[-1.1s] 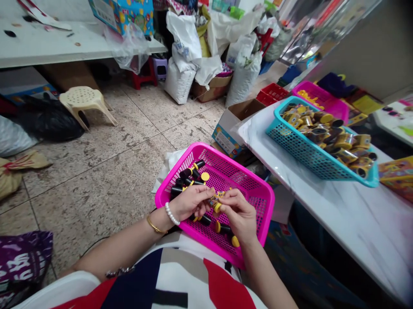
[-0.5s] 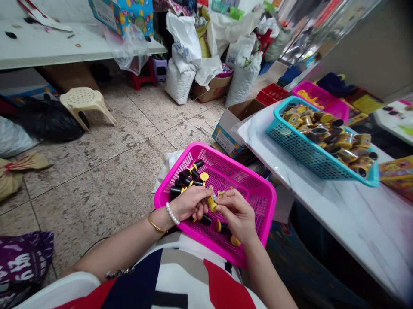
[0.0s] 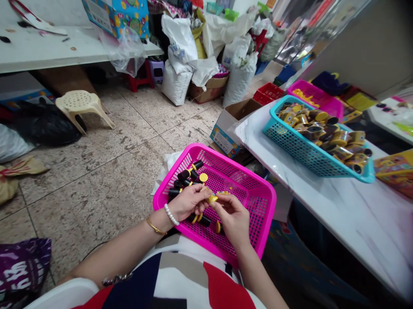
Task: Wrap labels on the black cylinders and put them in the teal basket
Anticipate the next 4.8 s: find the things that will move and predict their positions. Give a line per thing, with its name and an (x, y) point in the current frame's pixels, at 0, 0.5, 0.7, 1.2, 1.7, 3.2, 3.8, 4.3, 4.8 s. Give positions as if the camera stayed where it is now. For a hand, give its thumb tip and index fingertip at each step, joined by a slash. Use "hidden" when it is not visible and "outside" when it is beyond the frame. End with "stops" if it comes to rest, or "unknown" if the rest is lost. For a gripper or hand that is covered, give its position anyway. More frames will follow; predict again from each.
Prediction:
black cylinder with yellow cap and label: (212, 200) (220, 203) (220, 203) (215, 202) (347, 137) hidden hidden hidden hidden
yellow printed label: hidden hidden hidden (233, 199) (233, 199) (224, 192) (225, 191) (224, 192) (218, 192)
left hand: (214, 190)/(209, 195) (219, 195)/(215, 204) (220, 194)/(216, 202) (218, 196)/(212, 197) (229, 215)/(224, 213) (216, 196)/(212, 194) (215, 192)/(212, 194) (212, 187)/(210, 189) (214, 193)/(212, 193)
right hand: (214, 203)/(217, 196) (224, 207)/(223, 200) (216, 211)/(220, 192) (212, 208)/(214, 196) (337, 147)/(350, 138) (233, 186)/(228, 185) (231, 186)/(227, 181) (221, 192)/(221, 195) (213, 194)/(215, 200)

